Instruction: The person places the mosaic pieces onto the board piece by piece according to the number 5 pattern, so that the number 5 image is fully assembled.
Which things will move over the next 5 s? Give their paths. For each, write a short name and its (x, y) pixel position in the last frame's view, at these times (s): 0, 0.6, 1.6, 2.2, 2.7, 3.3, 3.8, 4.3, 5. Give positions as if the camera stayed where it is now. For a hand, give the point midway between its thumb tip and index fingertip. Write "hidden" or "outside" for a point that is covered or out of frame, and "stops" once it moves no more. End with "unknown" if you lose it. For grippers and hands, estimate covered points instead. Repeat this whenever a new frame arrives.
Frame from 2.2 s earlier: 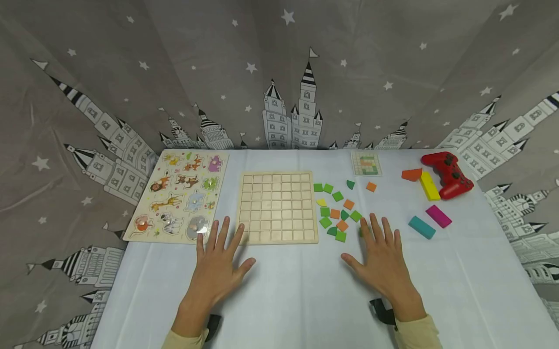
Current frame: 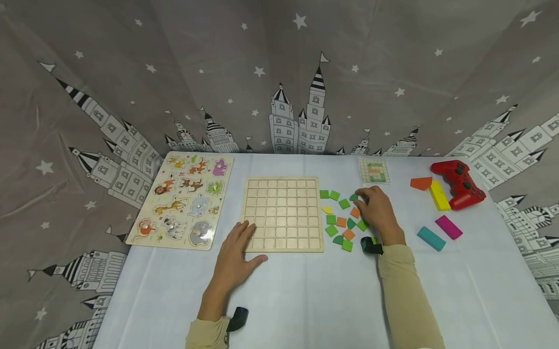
dark green quarter-circle tile: (354, 198) (311, 191) (273, 193) stops
orange square tile: (379, 195) (379, 195) (379, 195) (379, 195) (379, 195) (380, 195) (371, 194) (295, 195) (271, 201)
right hand: (345, 197) (302, 190) (262, 191) (265, 191) (327, 193) (370, 196) (361, 194) (288, 196) (263, 201)

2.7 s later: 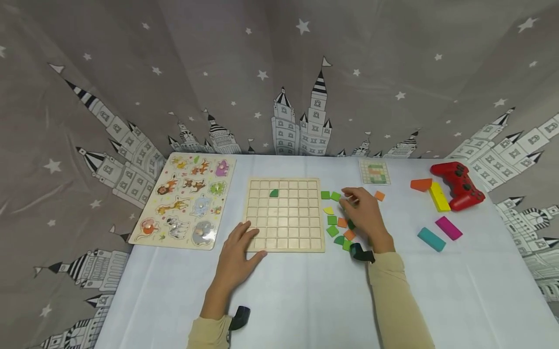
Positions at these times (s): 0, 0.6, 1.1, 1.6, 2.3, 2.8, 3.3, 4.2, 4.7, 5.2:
orange square tile: (380, 196) (380, 196) (371, 195) (296, 196) (272, 202) stops
orange square tile: (356, 213) (356, 213) (356, 213) (356, 213) (356, 213) (356, 213) (356, 211) (356, 208) (306, 205) (271, 210)
right hand: (328, 194) (370, 197) (361, 195) (289, 197) (264, 201) (265, 201) (330, 205) (348, 210) (296, 205) (264, 210)

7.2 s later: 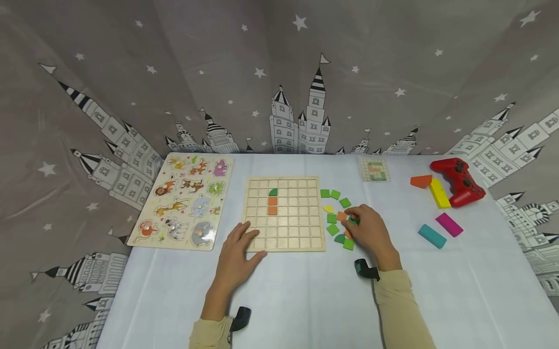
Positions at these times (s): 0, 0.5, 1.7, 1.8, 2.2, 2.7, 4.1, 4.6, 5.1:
orange square tile: (341, 216) (341, 214) (282, 211) stops
orange square tile: (348, 234) (348, 234) (348, 234) (348, 234) (348, 234) (348, 234) (354, 231) (353, 230) (321, 217)
right hand: (333, 217) (332, 216) (274, 210) (273, 210) (273, 210) (281, 213) (346, 232) (345, 232) (312, 217)

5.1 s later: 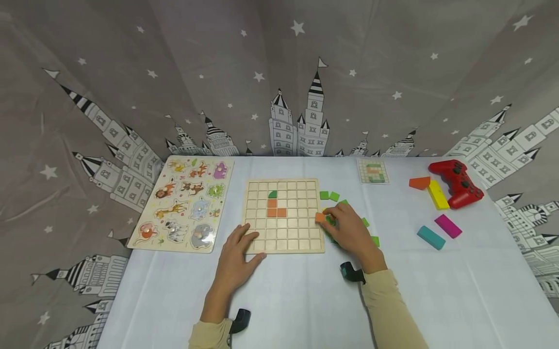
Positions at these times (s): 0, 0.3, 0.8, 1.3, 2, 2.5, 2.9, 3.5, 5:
orange square tile: (320, 218) (299, 213) (292, 212) stops
green square tile: (344, 204) (344, 204) (344, 204) (344, 204) (344, 205) (344, 205) (345, 206) (339, 204) (282, 195)
right hand: (311, 218) (291, 213) (284, 212) (284, 212) (308, 207) (335, 208) (339, 206) (331, 204) (275, 193)

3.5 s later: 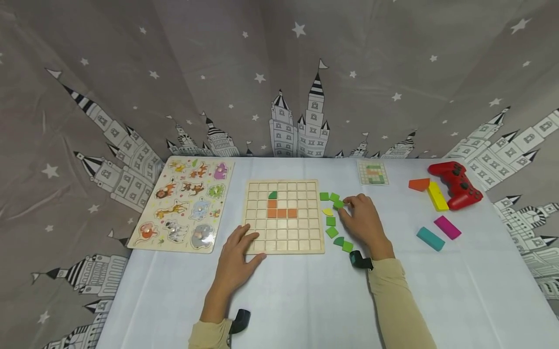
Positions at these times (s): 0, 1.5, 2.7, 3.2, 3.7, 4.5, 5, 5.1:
green square tile: (339, 205) (282, 195) stops
green square tile: (335, 197) (335, 197) hidden (335, 197) (336, 197) (301, 193) (293, 194) (293, 194)
right hand: (331, 205) (275, 194) (307, 190) (327, 198) (329, 198) (293, 193) (284, 194) (284, 193)

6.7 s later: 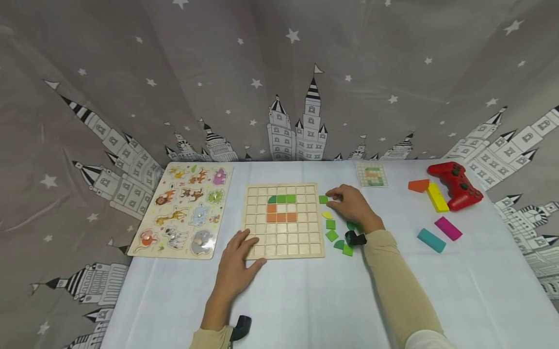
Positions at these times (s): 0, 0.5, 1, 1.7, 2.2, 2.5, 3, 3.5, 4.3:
green square tile: (323, 200) (324, 200) (324, 197) (302, 198) stops
yellow quarter-circle tile: (327, 215) (327, 215) (327, 215) (327, 215) (327, 215) (327, 215) (327, 215) (327, 214) (335, 207)
right hand: (315, 199) (316, 200) (315, 198) (293, 198) (293, 198) (292, 198) (316, 200) (319, 211) (323, 207)

